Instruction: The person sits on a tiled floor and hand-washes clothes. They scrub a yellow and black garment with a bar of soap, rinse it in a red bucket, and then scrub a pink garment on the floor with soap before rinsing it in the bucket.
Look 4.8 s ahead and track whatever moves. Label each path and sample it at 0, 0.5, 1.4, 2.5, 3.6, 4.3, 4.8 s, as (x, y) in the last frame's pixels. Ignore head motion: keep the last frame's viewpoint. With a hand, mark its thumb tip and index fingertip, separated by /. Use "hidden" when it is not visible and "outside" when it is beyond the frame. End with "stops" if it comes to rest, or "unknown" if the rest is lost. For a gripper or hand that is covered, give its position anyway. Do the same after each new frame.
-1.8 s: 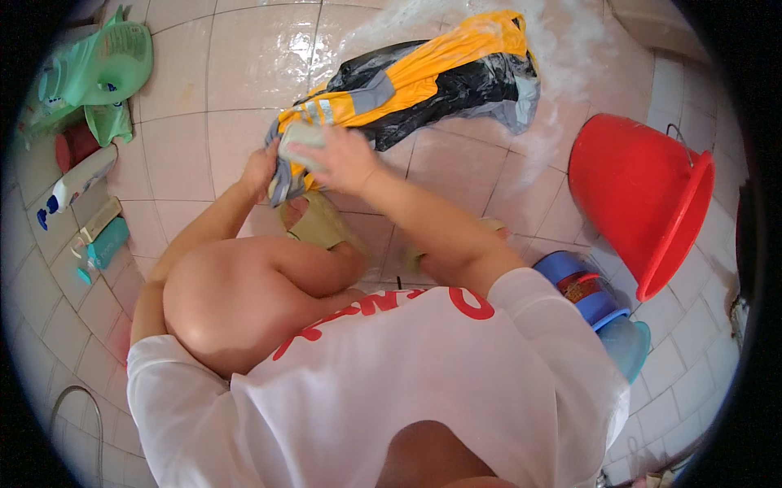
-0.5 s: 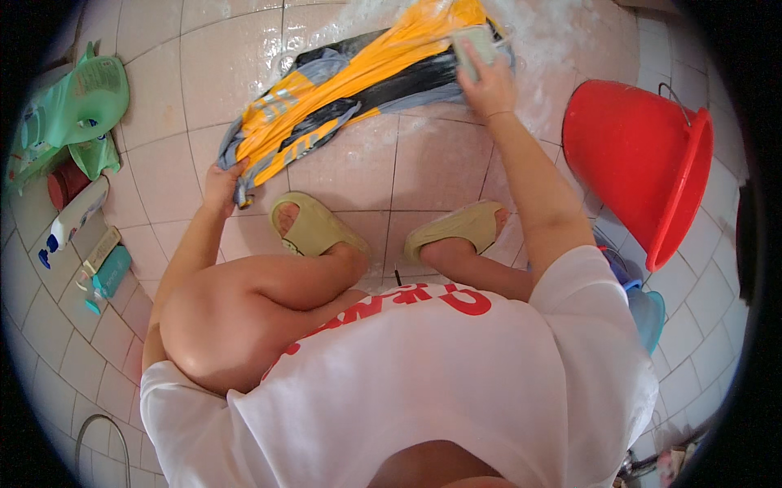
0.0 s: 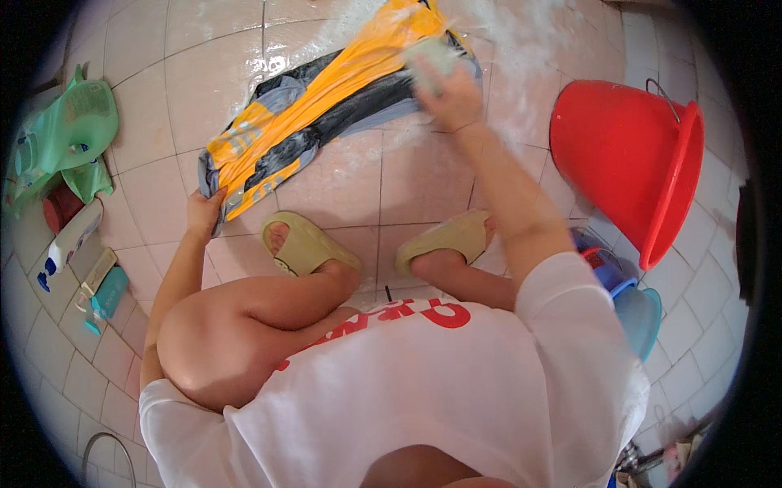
yellow, black and gray garment: (332, 98) (364, 74) (338, 96) (349, 108) (359, 106) (382, 95) (355, 106)
pale green scrub brush: (429, 61) (321, 101) (343, 30) (407, 59) (410, 58) (289, 101) (422, 7)
left hand: (224, 187)/(222, 186) (244, 190)/(245, 169) (253, 198)/(253, 184) (263, 186)/(255, 177) (261, 188)/(244, 179) (261, 190)/(253, 176) (244, 203)/(238, 191)
right hand: (418, 87)/(417, 58) (332, 128)/(322, 100) (351, 61)/(361, 25) (393, 86)/(411, 53) (408, 74)/(423, 42) (314, 131)/(308, 97) (411, 24)/outside

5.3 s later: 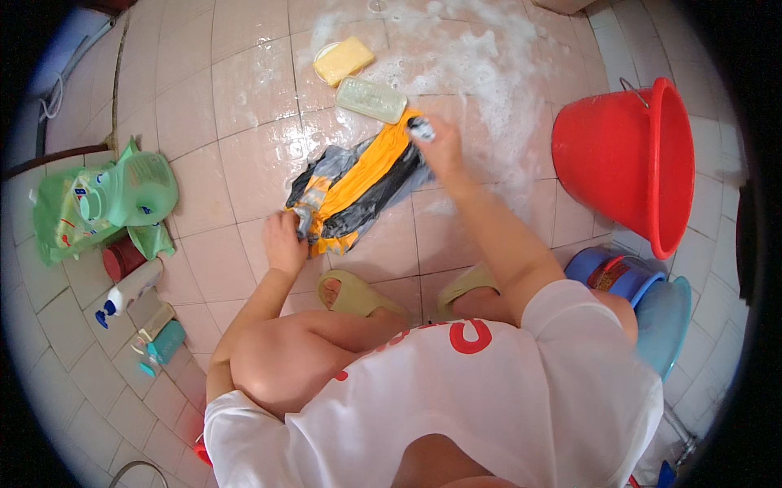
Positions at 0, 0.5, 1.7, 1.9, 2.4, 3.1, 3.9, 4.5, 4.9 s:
yellow, black and gray garment: (362, 181) (361, 176) (454, 123) (453, 132) (451, 137) (477, 130) (481, 144) (488, 128) (486, 103)
left hand: (301, 234)/(294, 216) (369, 94)/(413, 122) (453, 90)/(482, 100) (434, 76)/(460, 84) (455, 92)/(473, 96) (473, 79)/(484, 86) (466, 92)/(482, 97) (463, 84)/(493, 105) (483, 69)/(492, 77)
right hand: (405, 137)/(418, 121) (363, 134)/(362, 102) (464, 119)/(467, 96) (426, 167)/(431, 136) (455, 139)/(465, 124) (498, 93)/(505, 77) (481, 109)/(487, 98) (474, 108)/(486, 100) (483, 96)/(487, 73)

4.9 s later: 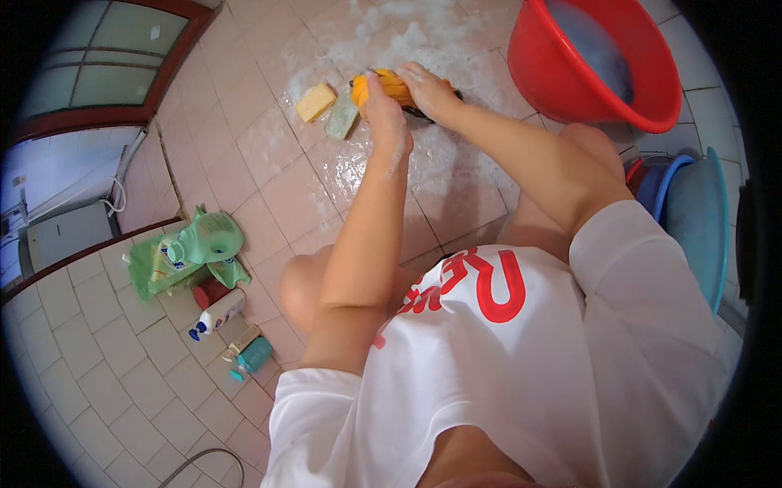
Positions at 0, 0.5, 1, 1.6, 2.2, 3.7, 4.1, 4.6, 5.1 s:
yellow, black and gray garment: (393, 89) (400, 110) (389, 106) (423, 120) (401, 123) (408, 118) (410, 112) (421, 117) (424, 126)
left hand: (360, 73)/(384, 70) (378, 96)/(394, 104) (360, 89)/(377, 92) (381, 98)/(369, 99) (375, 94)/(397, 92) (379, 85)/(397, 82) (382, 83)/(405, 77) (368, 90)/(380, 91) (379, 86)/(394, 85)
right hand: (387, 86)/(394, 66) (357, 182)/(353, 164) (355, 129)/(360, 110) (381, 70)/(386, 61) (376, 109)/(387, 99) (383, 77)/(396, 78) (399, 65)/(406, 70) (363, 133)/(372, 123) (377, 85)/(387, 87)

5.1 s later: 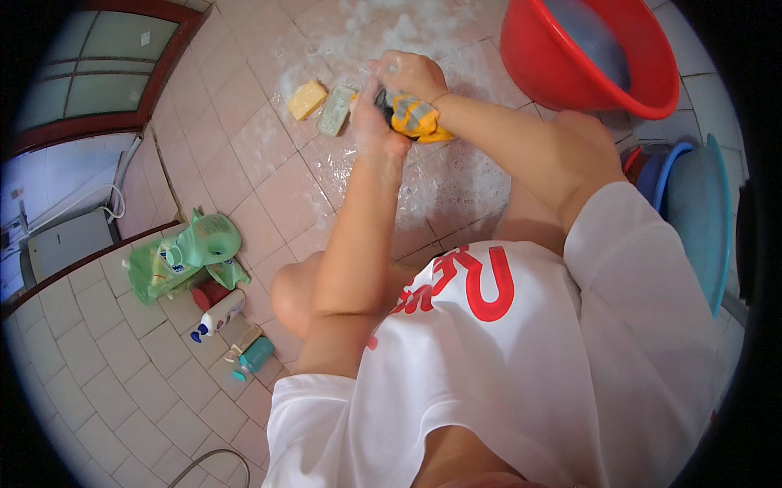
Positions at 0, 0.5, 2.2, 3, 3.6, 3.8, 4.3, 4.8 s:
yellow, black and gray garment: (413, 117) (385, 119) (563, 38) (560, 27) (552, 58) (563, 4) (563, 11) (568, 6)
left hand: (365, 79)/(381, 77) (357, 74)/(361, 74) outside outside outside outside outside outside/(521, 3)
right hand: (363, 77)/(374, 79) (383, 88)/(367, 72) (520, 45)/(521, 29) (563, 18)/(565, 8) (547, 25)/(545, 16) outside outside/(572, 0) (526, 65)/(530, 54)

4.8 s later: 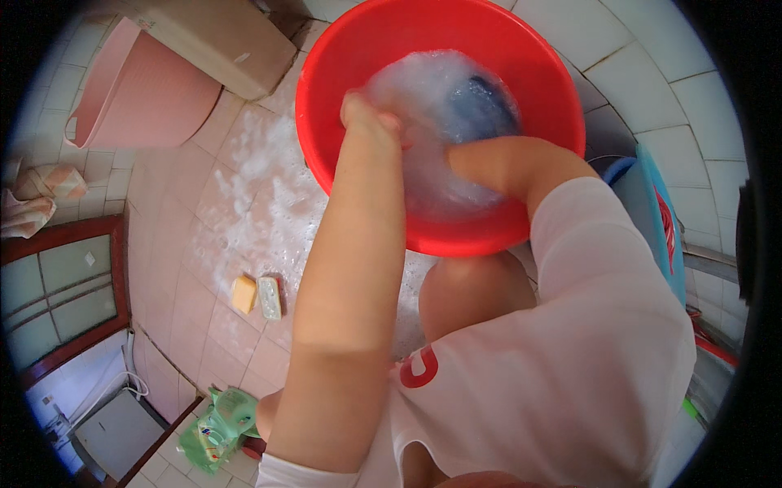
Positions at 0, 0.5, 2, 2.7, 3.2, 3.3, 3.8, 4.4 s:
yellow, black and gray garment: (418, 89) (418, 89) (412, 88) (420, 98) (412, 129) (410, 135) (371, 120) (392, 115)
left hand: (357, 95)/(375, 100) (358, 85)/(391, 83) (354, 75)/(385, 68) (388, 81)/(404, 84) (345, 84)/(360, 96) (347, 81)/(365, 91) (367, 55)/(405, 45) (364, 79)/(375, 85)
right hand: (413, 156)/(414, 136) (397, 75)/(377, 54) (383, 64)/(370, 53) (426, 67)/(434, 46) (399, 151)/(395, 133) (404, 136)/(396, 119) (335, 130)/(333, 92) (408, 127)/(412, 100)

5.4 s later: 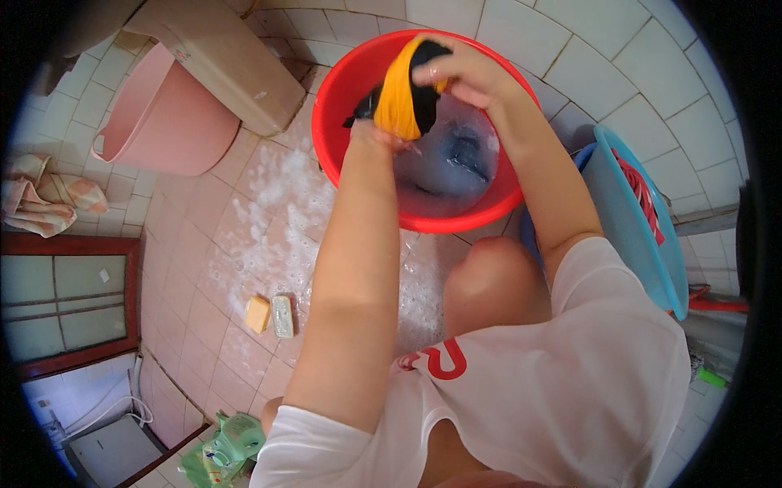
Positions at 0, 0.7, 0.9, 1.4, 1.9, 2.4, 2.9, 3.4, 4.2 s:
yellow, black and gray garment: (406, 91) (432, 91) (441, 105) (441, 125) (434, 71) (690, 222) (643, 285) (643, 285) hidden
light blue plastic basin: (635, 217) (635, 217) (635, 217) (635, 217) (635, 217) (635, 217) (635, 234) (639, 222) (639, 222)
dark blue garment: (464, 152) (464, 152) (464, 152) (464, 152) (464, 152) (464, 152) (464, 152) (464, 152) (449, 164)
left hand: (385, 85)/(412, 84) (374, 71)/(428, 72) (428, 87)/(441, 95) (467, 131)/(439, 118) (441, 127)/(393, 103) (442, 125)/(421, 112) (444, 116)/(428, 110) (356, 135)/(341, 117) (348, 151)/(333, 140)
right hand: (425, 73)/(408, 52) (439, 39)/(405, 59) (417, 59)/(410, 75) (408, 99)/(410, 85) (422, 60)/(434, 44) (680, 158)/(694, 151) (602, 269)/(616, 265) (462, 167)/(458, 111) (418, 160)/(418, 149)

